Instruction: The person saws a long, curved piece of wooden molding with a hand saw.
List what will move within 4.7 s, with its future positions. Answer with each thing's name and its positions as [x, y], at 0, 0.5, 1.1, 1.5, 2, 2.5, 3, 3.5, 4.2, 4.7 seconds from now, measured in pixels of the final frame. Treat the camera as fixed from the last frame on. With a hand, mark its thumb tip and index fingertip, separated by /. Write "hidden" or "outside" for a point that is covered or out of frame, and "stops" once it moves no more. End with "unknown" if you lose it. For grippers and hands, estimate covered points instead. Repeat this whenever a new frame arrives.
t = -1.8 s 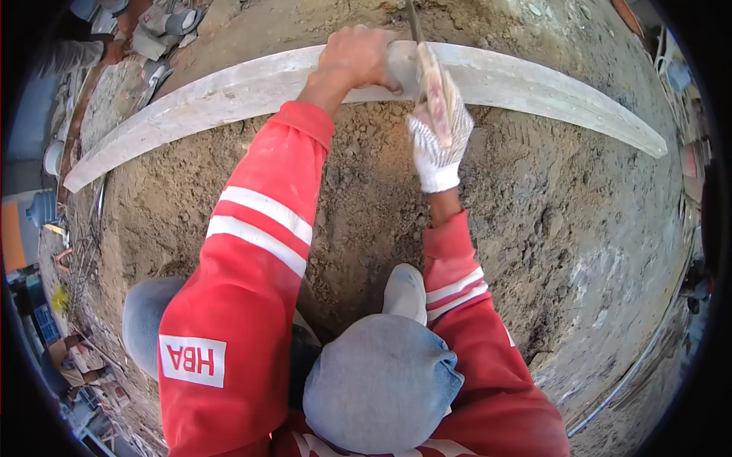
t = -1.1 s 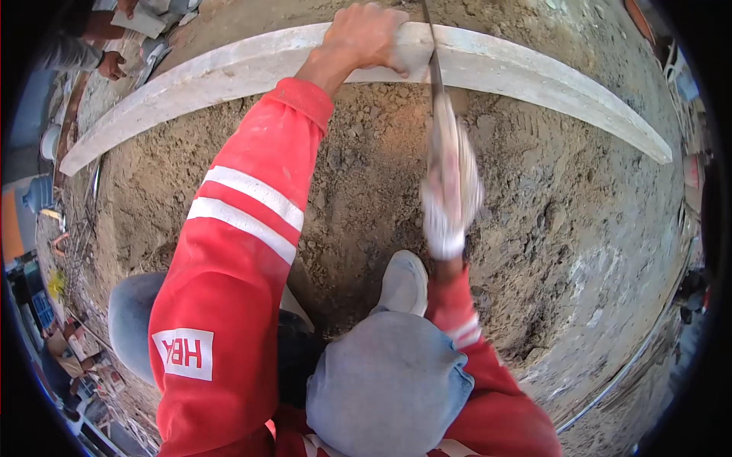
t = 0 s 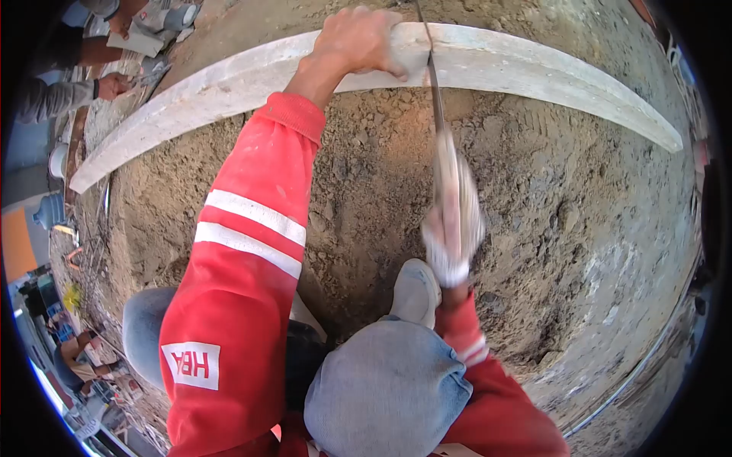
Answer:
hand saw with wooden handle: [444, 135] [442, 108] [444, 144] [438, 59] [441, 56] [442, 50] [439, 62] [440, 125] [439, 60] [441, 53]
right hand: [437, 197]/[452, 152] [430, 174]/[448, 135] [437, 197]/[449, 160] [429, 115]/[441, 82] [428, 112]/[447, 74] [420, 118]/[450, 68] [427, 139]/[449, 94] [432, 174]/[452, 137] [431, 119]/[446, 79] [435, 113]/[450, 73]

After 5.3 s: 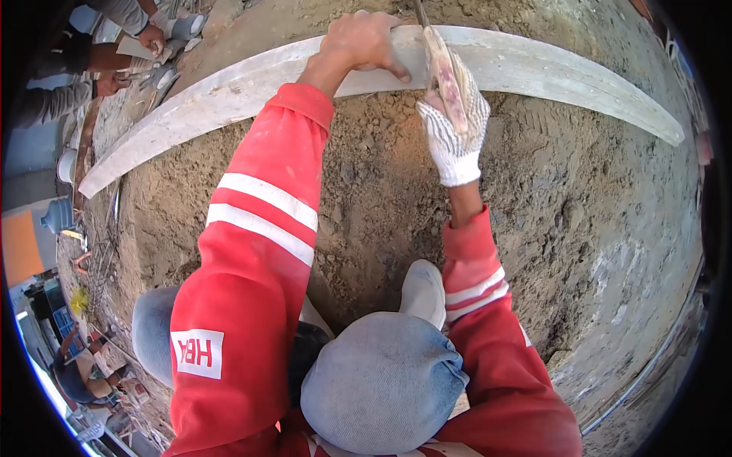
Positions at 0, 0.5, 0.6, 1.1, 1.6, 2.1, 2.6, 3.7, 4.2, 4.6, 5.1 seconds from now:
hand saw with wooden handle: [438, 55] [437, 53] [437, 67] [434, 66] [435, 58] [437, 59] [438, 56] [434, 44] [450, 174] [440, 76] [439, 70]
right hand: [424, 103]/[442, 62] [438, 117]/[444, 67] [435, 134]/[447, 90] [437, 134]/[445, 90] [436, 134]/[447, 87] [432, 137]/[454, 87] [428, 124]/[448, 76] [427, 94]/[444, 59] [445, 218]/[456, 174] [437, 133]/[448, 94] [435, 131]/[450, 87]

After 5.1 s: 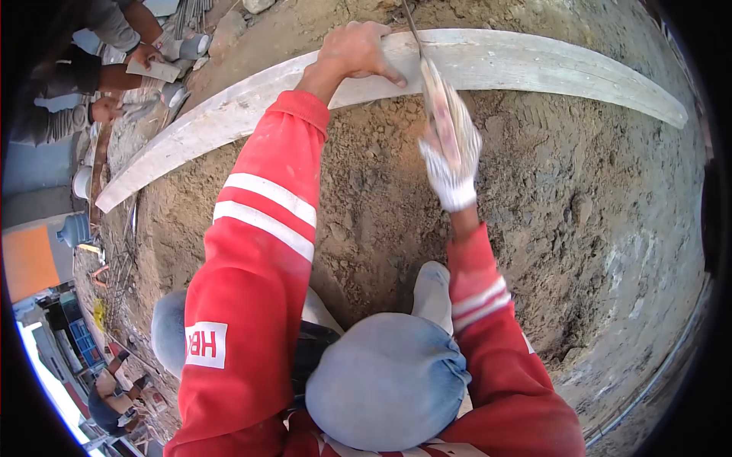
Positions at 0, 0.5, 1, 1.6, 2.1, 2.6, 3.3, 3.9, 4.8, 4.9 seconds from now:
hand saw with wooden handle: [429, 74] [430, 72] [430, 71] [435, 100] [433, 93] [432, 85] [443, 166] hidden hidden hidden
left hand: [399, 83]/[382, 35] [400, 82]/[383, 40] [401, 82]/[386, 36] [401, 88]/[382, 47] [399, 83]/[381, 44] [398, 83]/[382, 39] [400, 85]/[382, 49] [419, 72]/[405, 46] [415, 83]/[397, 49] [412, 87]/[397, 44]
right hand: [431, 133]/[440, 90] [426, 126]/[435, 84] [431, 124]/[438, 85] [436, 175]/[448, 122] [435, 161]/[446, 108] [428, 157]/[443, 104] [444, 226]/[455, 175] unknown

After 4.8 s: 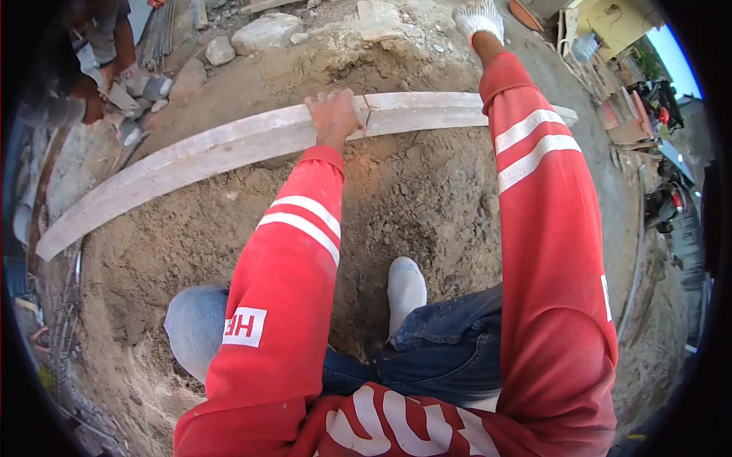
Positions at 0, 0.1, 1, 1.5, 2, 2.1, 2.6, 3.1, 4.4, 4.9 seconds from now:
hand saw with wooden handle: hidden hidden hidden [471, 125] [399, 169] [404, 181] [387, 151] [379, 126] [395, 169] [393, 171]
right hand: [459, 11]/[467, 7] [464, 23]/[475, 28] unknown

